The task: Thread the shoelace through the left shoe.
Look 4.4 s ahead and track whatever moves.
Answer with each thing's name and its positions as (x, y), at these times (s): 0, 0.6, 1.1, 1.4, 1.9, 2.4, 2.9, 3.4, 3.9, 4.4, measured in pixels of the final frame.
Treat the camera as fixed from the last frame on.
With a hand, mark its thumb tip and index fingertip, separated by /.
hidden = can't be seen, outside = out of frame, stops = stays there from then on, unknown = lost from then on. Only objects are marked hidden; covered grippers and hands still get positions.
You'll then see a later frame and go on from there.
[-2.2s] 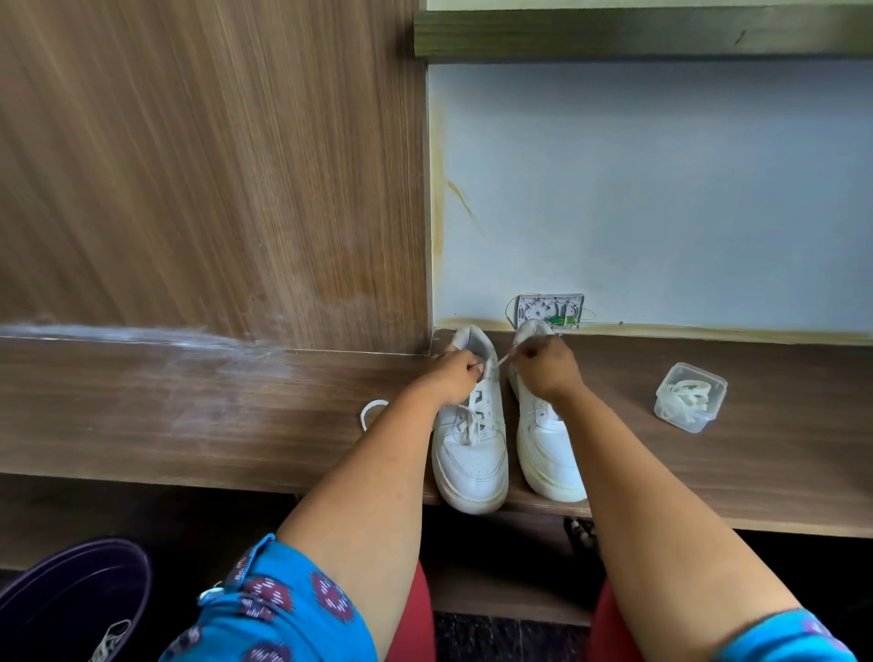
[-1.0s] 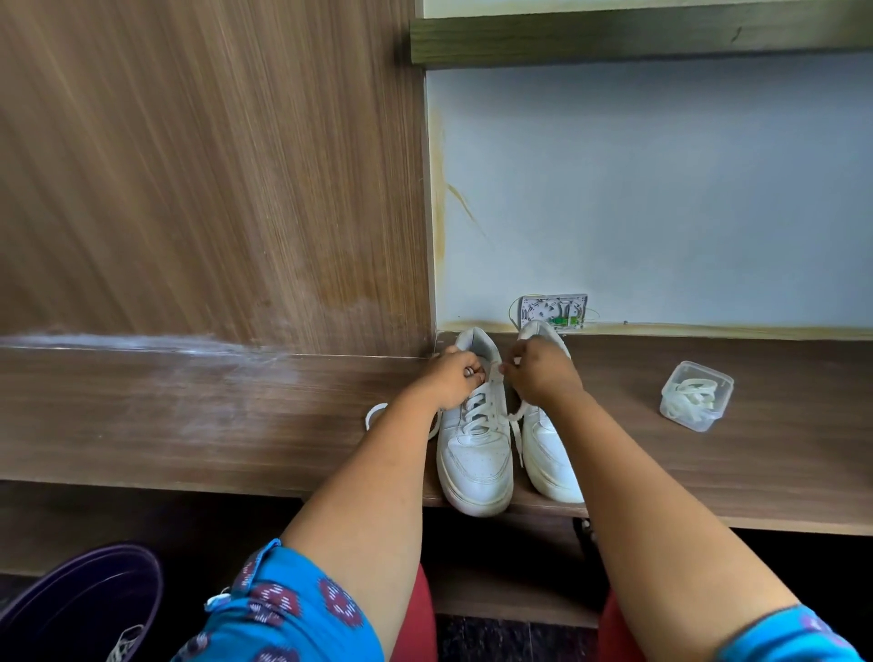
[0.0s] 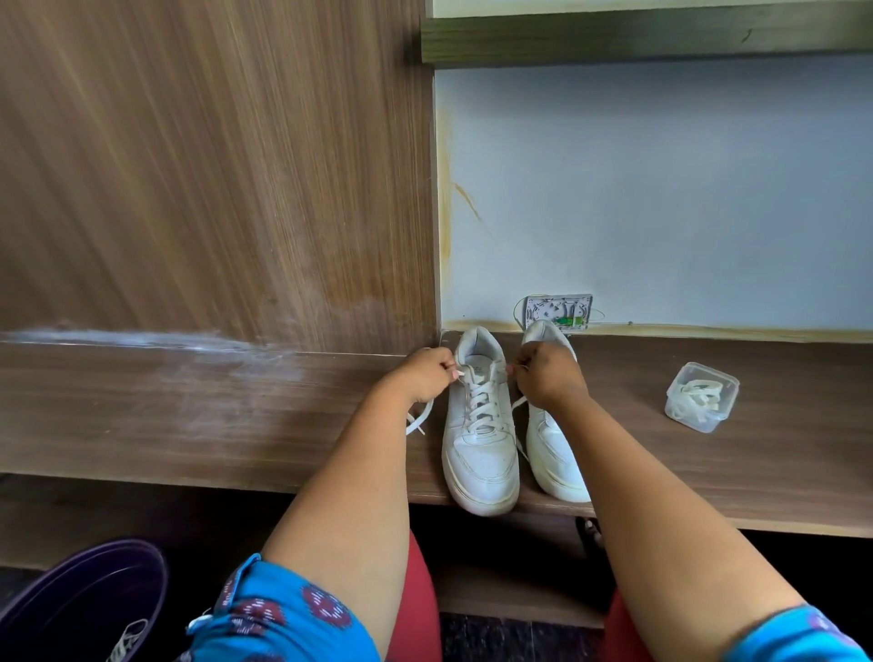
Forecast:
white shoelace: (480, 399) (486, 404) (480, 423) (486, 403) (485, 407) (484, 406) (486, 408) (485, 408) (481, 389) (486, 403)
left hand: (454, 368)/(451, 375) (490, 378)/(489, 394) (479, 384)/(481, 379) (457, 362)/(472, 368) (477, 361)/(477, 352) (492, 361)/(491, 366) (492, 356)/(494, 364) (485, 361)/(483, 365) (403, 380)/(397, 387) (484, 394)/(479, 382)
right hand: (513, 364)/(520, 370) (493, 355)/(488, 363) (470, 406)/(471, 412) (517, 372)/(522, 385) (487, 348)/(482, 342) (511, 360)/(500, 358) (514, 368)/(514, 383) (502, 370)/(527, 415) (524, 367)/(520, 381) (498, 375)/(503, 389)

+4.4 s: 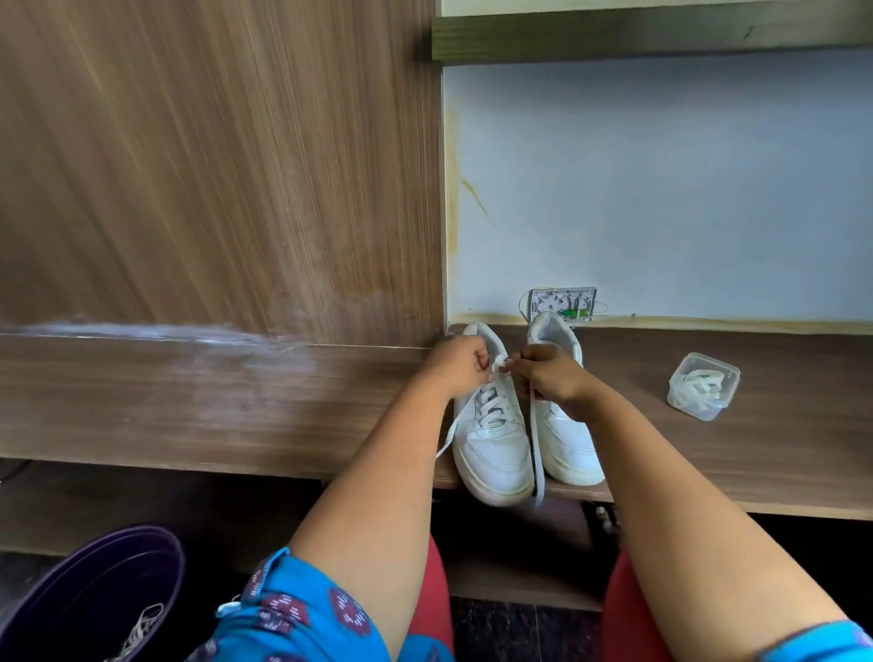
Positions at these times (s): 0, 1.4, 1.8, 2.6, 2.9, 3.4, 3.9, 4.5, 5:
left hand: (492, 382)/(486, 371) (458, 380)/(461, 382) (469, 384)/(463, 397) (489, 347)/(489, 350) (481, 341)/(480, 340) (491, 362)/(493, 365) (396, 355)/(385, 357) (480, 368)/(485, 362) (476, 367)/(484, 359)
right hand: (505, 364)/(510, 377) (519, 366)/(523, 373) (482, 370)/(475, 379) (499, 337)/(503, 348) (507, 343)/(508, 343) (506, 375)/(527, 375) (508, 431)/(521, 432) (512, 354)/(506, 360) (504, 381)/(522, 405)

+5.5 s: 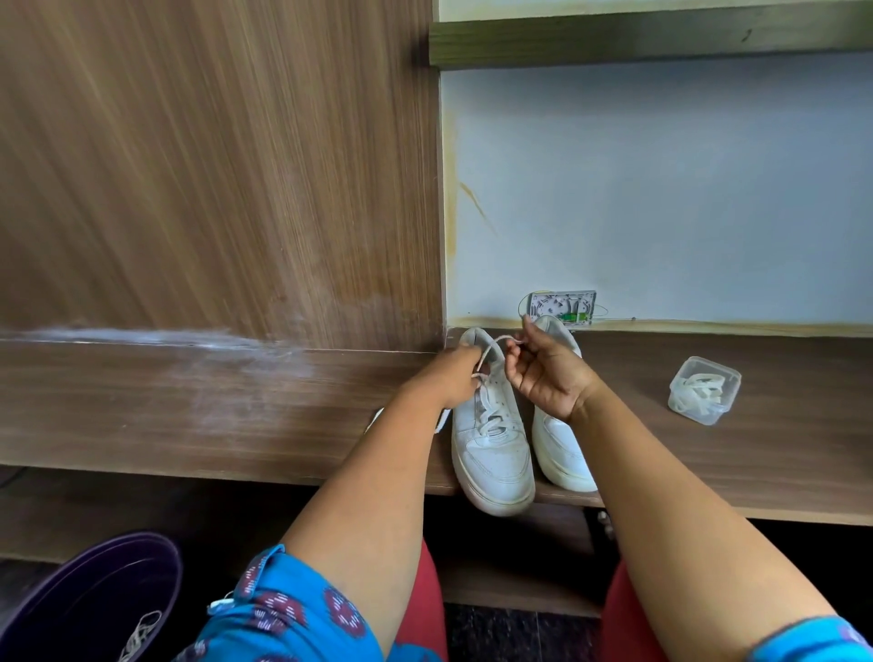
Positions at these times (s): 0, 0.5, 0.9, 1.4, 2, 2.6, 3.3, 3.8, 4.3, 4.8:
white shoelace: (491, 399) (491, 400) (490, 401) (490, 397) (489, 401) (490, 399) (485, 396) (486, 397) (483, 401) (477, 382)
left hand: (477, 376)/(481, 364) (479, 372)/(483, 372) (479, 370)/(484, 369) (480, 370)/(485, 368) (480, 378)/(470, 381) (480, 378)/(475, 375) (458, 429)/(444, 424) (461, 414)/(443, 388) (450, 331)/(467, 346) (439, 297)/(455, 304)
right hand: (518, 321)/(518, 336) (498, 354)/(525, 352) (521, 348)/(528, 348) (503, 363)/(496, 362) (493, 365)/(490, 372) (490, 372)/(486, 372) (495, 343)/(511, 354) (504, 329)/(522, 347) (473, 372)/(474, 372) (472, 395)/(476, 411)

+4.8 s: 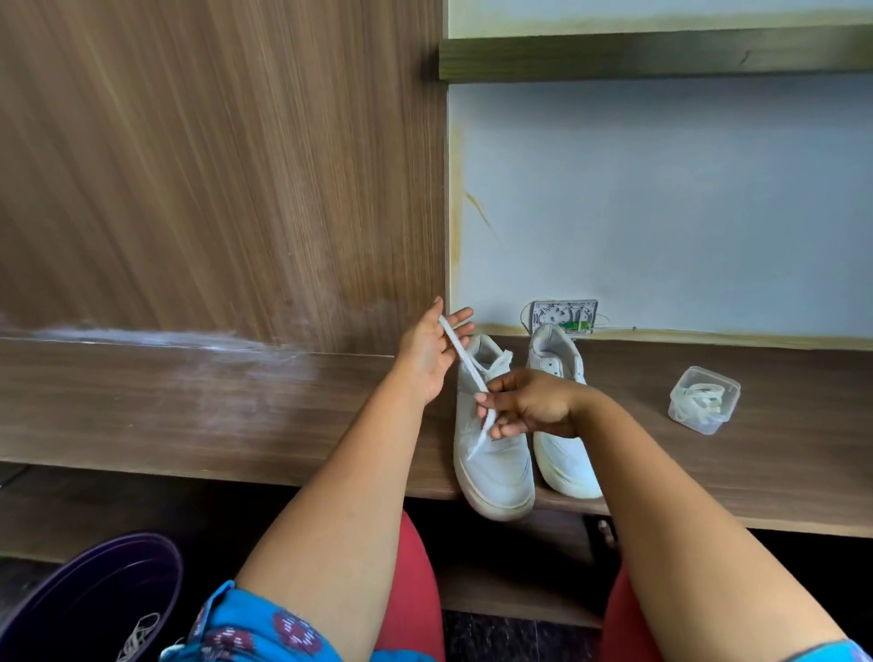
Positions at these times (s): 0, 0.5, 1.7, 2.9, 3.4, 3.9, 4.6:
white shoelace: (480, 386) (488, 396) (491, 402) (491, 408) (490, 397) (492, 399) (492, 407)
left hand: (444, 302)/(459, 310) (465, 346)/(461, 340) (482, 373)/(482, 372) (489, 374)/(481, 377) (470, 376)/(462, 371) (462, 380)/(463, 365) (477, 372)/(484, 372)
right hand: (475, 398)/(478, 414) (518, 337)/(529, 339) (492, 369)/(489, 376) (499, 388)/(520, 397) (560, 414)/(561, 411) (542, 400)/(558, 404) (501, 383)/(505, 392)

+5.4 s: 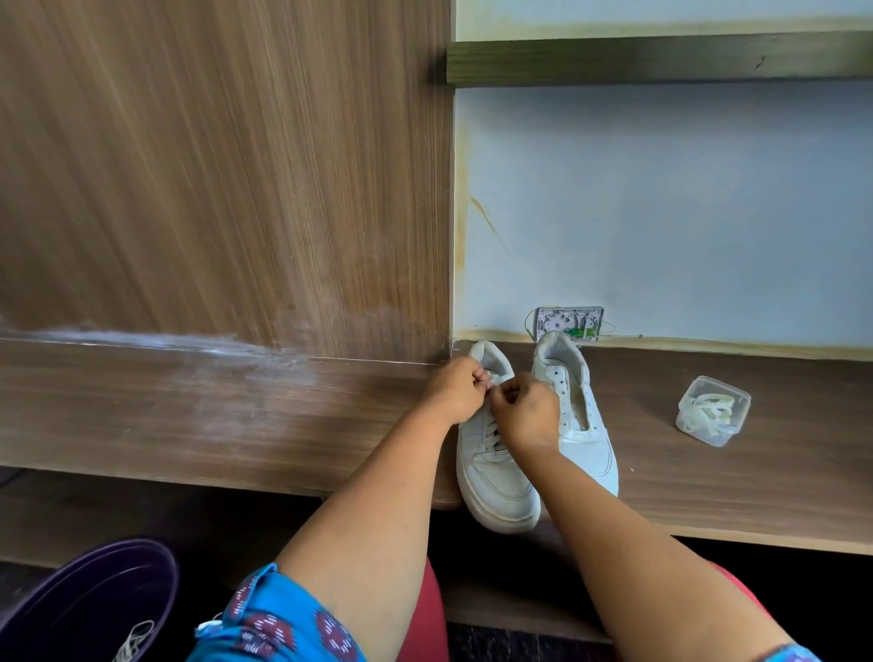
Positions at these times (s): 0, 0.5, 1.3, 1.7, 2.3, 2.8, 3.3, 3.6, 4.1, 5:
right hand: (495, 386)/(501, 393) (489, 391)/(492, 377) (501, 342)/(504, 332) (505, 395)/(508, 396) (513, 389)/(515, 394) (494, 361)/(500, 377) (497, 391)/(506, 390) (493, 411)/(503, 409) (505, 369)/(502, 376) (498, 393)/(503, 388)

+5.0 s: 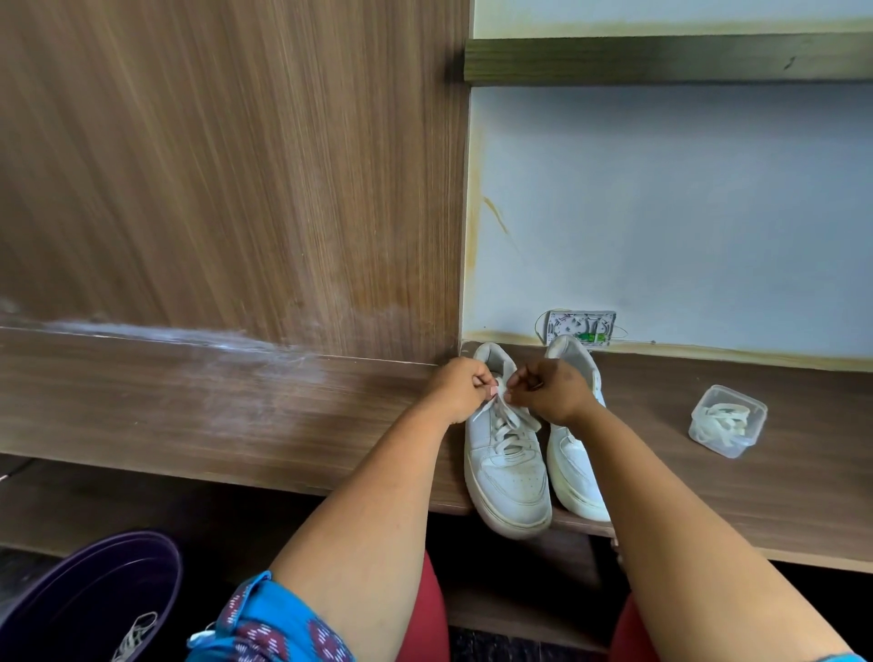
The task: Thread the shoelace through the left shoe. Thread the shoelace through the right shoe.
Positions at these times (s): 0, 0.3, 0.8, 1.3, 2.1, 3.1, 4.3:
white laced sneaker: (505, 453) (505, 453) (505, 453) (506, 450) (494, 421) stops
white unlaced sneaker: (572, 450) (572, 450) (572, 450) (572, 450) (594, 433) (615, 434) (615, 434)
white shoelace: (505, 416) (504, 420) (502, 410) (508, 397) stops
white shoelace: (724, 422) (724, 422) (724, 422) (724, 422) (724, 422) (665, 417) (570, 362)
left hand: (494, 388)/(493, 388) (493, 387)/(493, 389) (476, 375)/(485, 379) (505, 393)/(465, 381) (617, 441)/(551, 381) (664, 356)/(669, 350) (482, 323)/(474, 349)
right hand: (507, 397)/(512, 392) (509, 401)/(512, 386) (523, 394)/(523, 378) (507, 429)/(542, 437) (610, 449)/(615, 432) (664, 334)/(678, 323) (649, 368)/(655, 395)

